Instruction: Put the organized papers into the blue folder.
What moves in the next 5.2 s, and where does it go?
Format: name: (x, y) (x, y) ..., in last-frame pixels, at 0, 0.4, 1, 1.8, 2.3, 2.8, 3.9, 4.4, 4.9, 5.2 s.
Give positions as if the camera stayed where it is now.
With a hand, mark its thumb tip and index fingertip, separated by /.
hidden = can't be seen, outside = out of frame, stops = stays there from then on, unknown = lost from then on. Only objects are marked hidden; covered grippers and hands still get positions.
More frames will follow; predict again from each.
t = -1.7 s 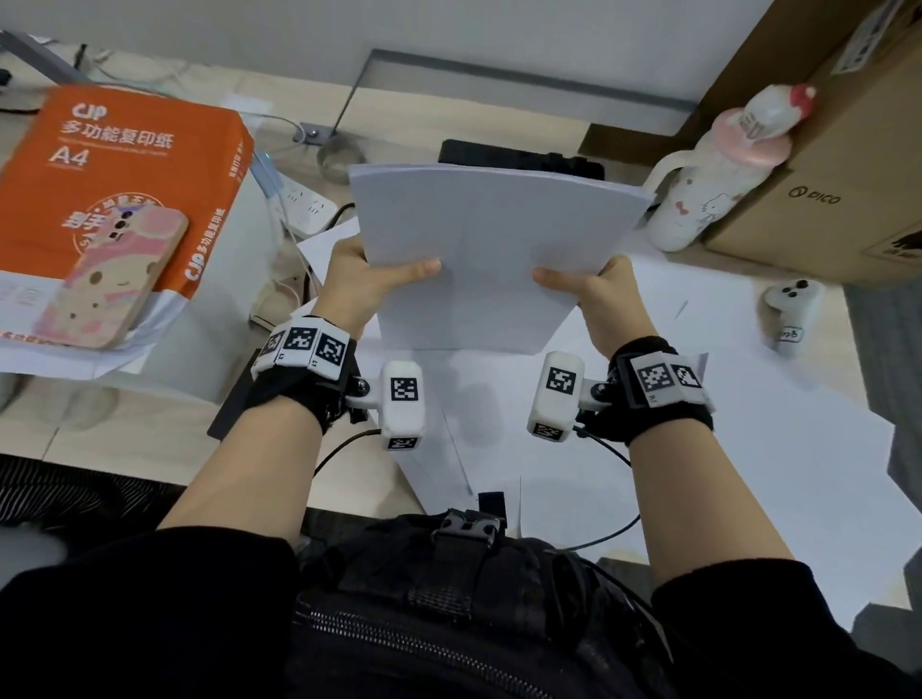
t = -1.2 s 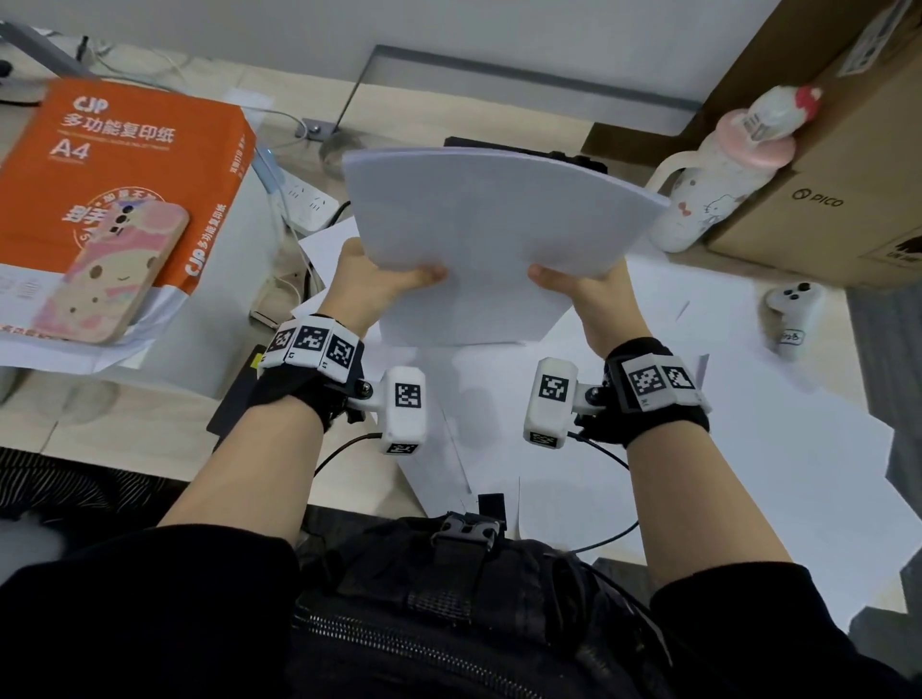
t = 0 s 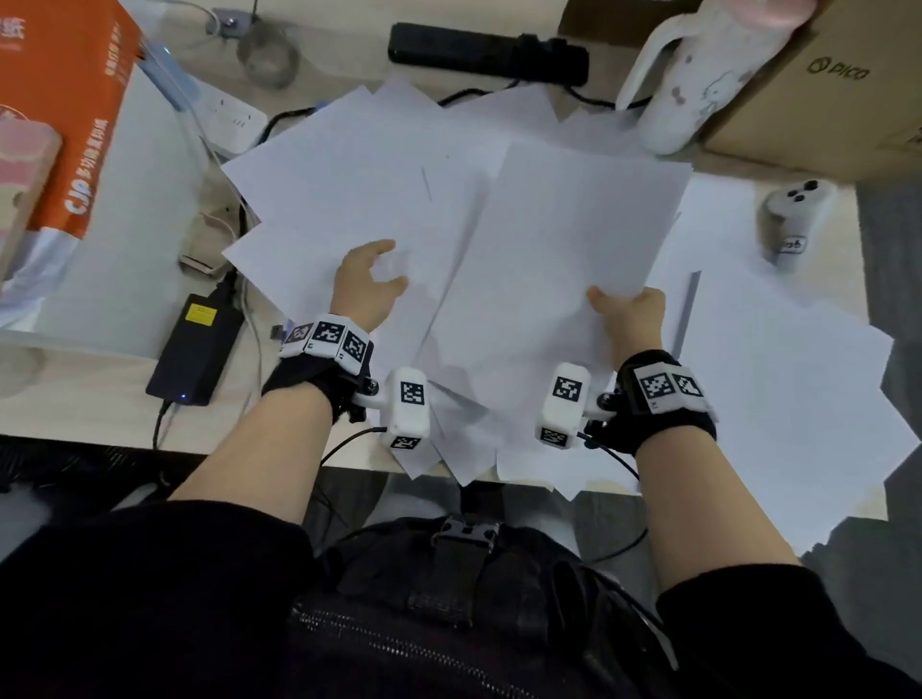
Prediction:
stack of white paper: (550, 281) (555, 307) (553, 305) (555, 287) (533, 284) (531, 267) (475, 153) (430, 155) (432, 174) (426, 201)
left hand: (403, 277)/(390, 243) (448, 269)/(414, 204) (475, 257)/(439, 206) (360, 187)/(361, 185) (402, 260)/(399, 260) (423, 227)/(423, 222) (335, 131)/(359, 133) (348, 196)/(319, 165) (321, 241)/(331, 208) (291, 209)/(299, 188)
right hand: (585, 290)/(593, 292) (593, 324)/(606, 327) (591, 323)/(601, 322) (591, 306)/(609, 306) (569, 297)/(578, 295) (569, 278)/(576, 276) (524, 186)/(560, 185) (477, 201)/(485, 173) (497, 210)/(500, 180) (493, 206)/(496, 181)

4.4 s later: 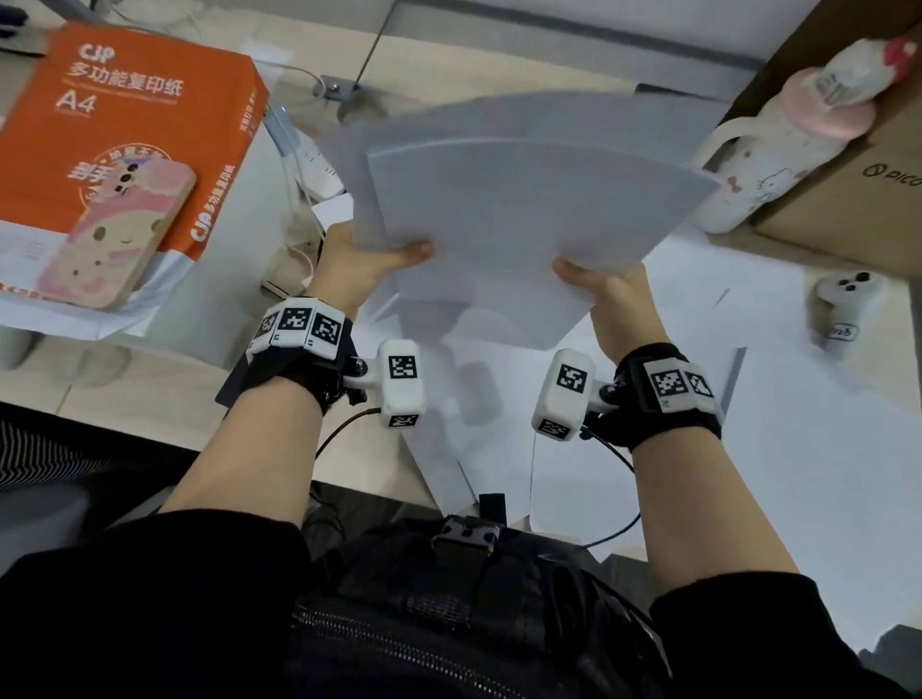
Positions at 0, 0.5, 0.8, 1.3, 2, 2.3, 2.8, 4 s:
stack of white paper: (511, 223) (510, 239) (502, 262) (509, 231) (512, 221) (519, 246) (514, 226) (539, 347)
left hand: (433, 250)/(415, 223) (401, 285)/(417, 259) (380, 255)/(393, 240) (385, 297)/(413, 293) (451, 255)/(435, 220) (458, 268)/(461, 235) (457, 254)/(446, 219) (402, 364)/(370, 340)
right hand: (549, 267)/(556, 242) (564, 276)/(569, 250) (564, 273)/(567, 251) (563, 251)/(581, 244) (559, 272)/(565, 241) (561, 284)/(569, 245) (553, 273)/(568, 229) (573, 358)/(578, 359)

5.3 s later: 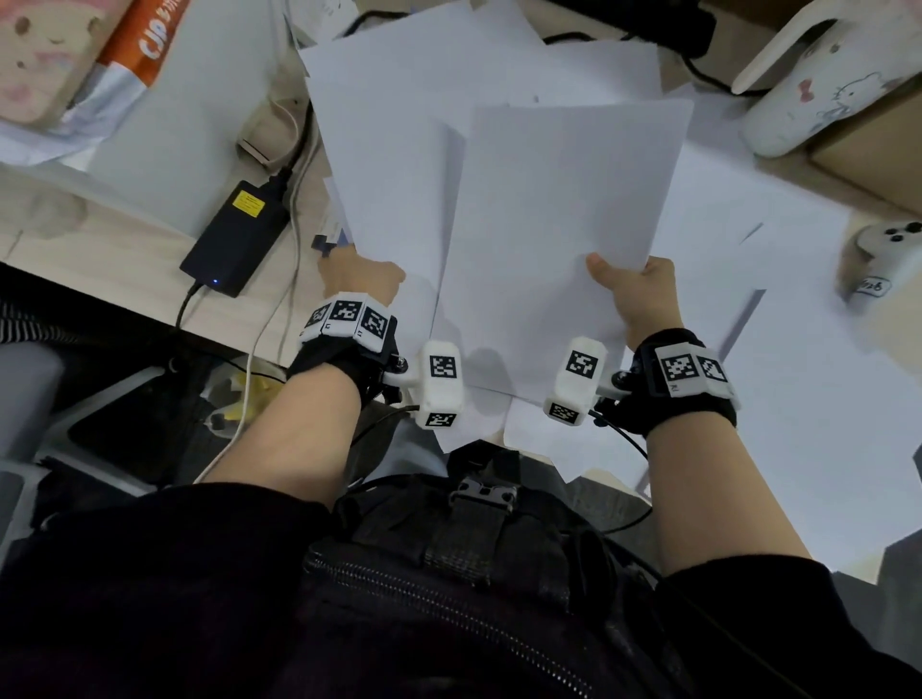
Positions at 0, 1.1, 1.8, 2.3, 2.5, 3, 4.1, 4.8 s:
stack of white paper: (550, 245) (563, 250) (555, 168) (581, 3) outside (568, 129) (587, 148) (623, 66)
left hand: (392, 269)/(377, 271) (409, 234)/(393, 223) (364, 118)/(349, 113) outside outside (481, 43)/(482, 25) outside/(450, 99) (489, 47)/outside
right hand: (585, 258)/(586, 261) (599, 263)/(606, 268) (605, 214)/(627, 221) (629, 94)/(664, 90) (662, 93)/(705, 95) (625, 174)/(663, 154) (632, 199)/(659, 171) (671, 148)/(718, 123)

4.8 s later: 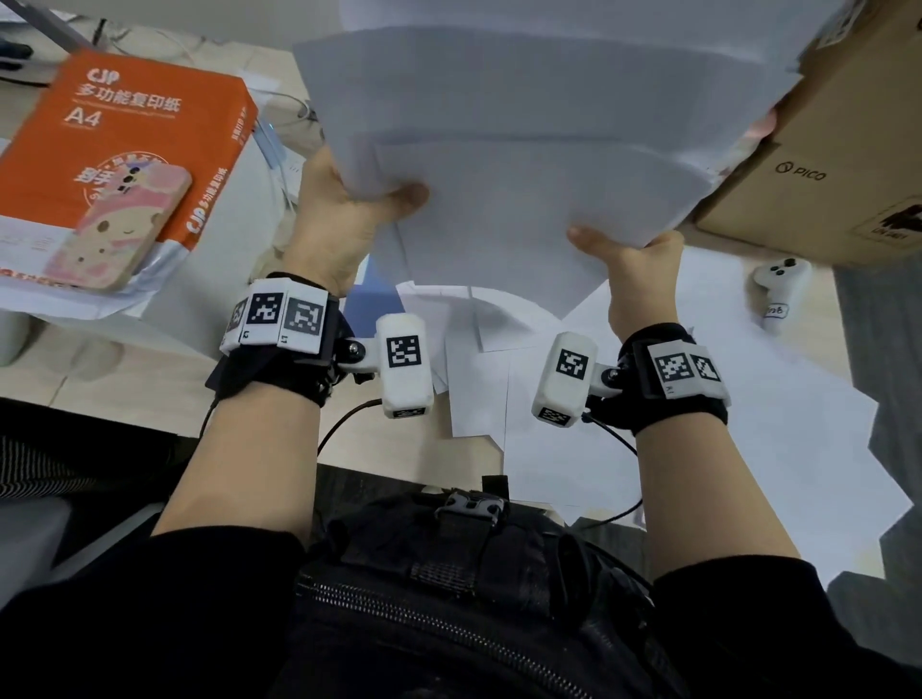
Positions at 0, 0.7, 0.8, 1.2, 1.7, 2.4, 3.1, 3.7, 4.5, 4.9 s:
stack of white paper: (519, 195) (508, 229) (510, 222) (510, 178) (498, 194) (487, 209) (487, 217) (552, 214) (747, 432) (751, 454)
left hand: (432, 198)/(408, 149) (454, 207)/(438, 180) (463, 213)/(448, 182) (456, 165)/(446, 151) (447, 186)/(438, 164) (436, 194)/(422, 150) (451, 220)/(436, 190) (490, 228)/(482, 197) (696, 385)/(709, 372) (693, 413)/(704, 400)
right hand: (567, 236)/(589, 217) (552, 255)/(566, 231) (542, 253)/(560, 229) (553, 219)/(572, 191) (542, 232)/(561, 199) (540, 225)/(553, 190) (524, 246)/(543, 207) (582, 261)/(596, 231) (826, 462)/(829, 447) (822, 478)/(818, 462)

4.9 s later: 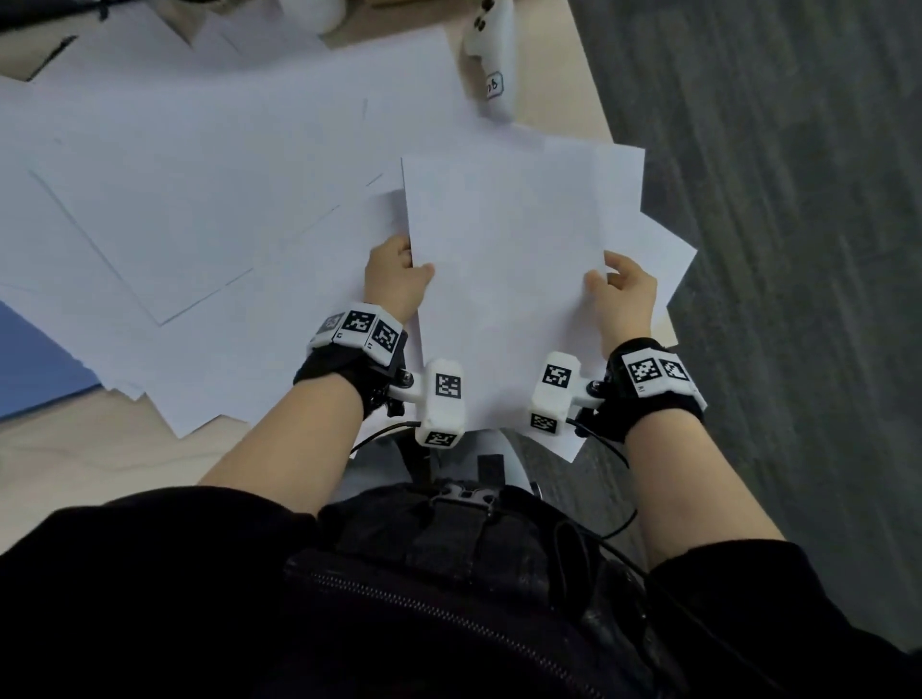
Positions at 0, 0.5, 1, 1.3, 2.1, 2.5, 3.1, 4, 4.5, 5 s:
stack of white paper: (507, 288) (509, 285) (506, 285) (504, 284) (508, 260) stops
bunch of loose white sheets: (180, 195) (180, 195) (180, 195) (180, 195) (180, 195) (180, 195) (166, 203) (207, 159) (228, 138) (66, 135)
left hand: (430, 273)/(436, 251) (426, 270)/(419, 244) (416, 261)/(410, 238) (410, 259)/(415, 243) (346, 250)/(339, 232) (132, 287)/(96, 272) (86, 301)/(50, 302) (125, 218)/(111, 216) (153, 203)/(158, 196) outside
right hand: (591, 275)/(590, 255) (593, 267)/(586, 246) (589, 281)/(584, 260) (583, 291)/(588, 294) (498, 230)/(498, 211) (272, 260)/(270, 244) (217, 256)/(286, 229) (299, 215)/(360, 180) (307, 210)/(363, 176) (249, 224)/(315, 180)

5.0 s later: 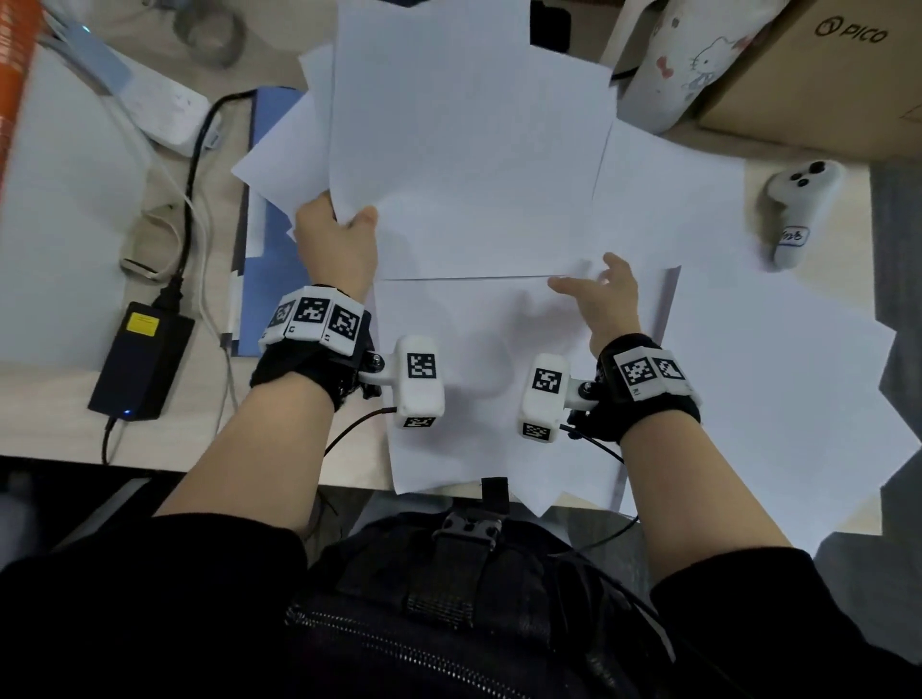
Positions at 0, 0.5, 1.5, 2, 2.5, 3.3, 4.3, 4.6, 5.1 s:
bunch of loose white sheets: (461, 159) (393, 156) (416, 91) (458, 114) (435, 66) (404, 167) (372, 273) (391, 297) (380, 304)
left hand: (371, 211)/(369, 194) (274, 201)/(274, 174) (308, 277)/(301, 255) (290, 275)/(251, 251) (272, 297)/(262, 282) (288, 307)/(279, 292) (302, 324)/(301, 304) (304, 327)/(300, 304) (317, 303)/(308, 286)
right hand: (549, 276)/(604, 256) (465, 206)/(578, 106) (509, 122)/(525, 115) (541, 173)/(553, 203) (576, 89)/(552, 111) (574, 136)/(555, 132) (474, 248)/(469, 268) (479, 275)/(489, 286) (453, 318)/(472, 325)

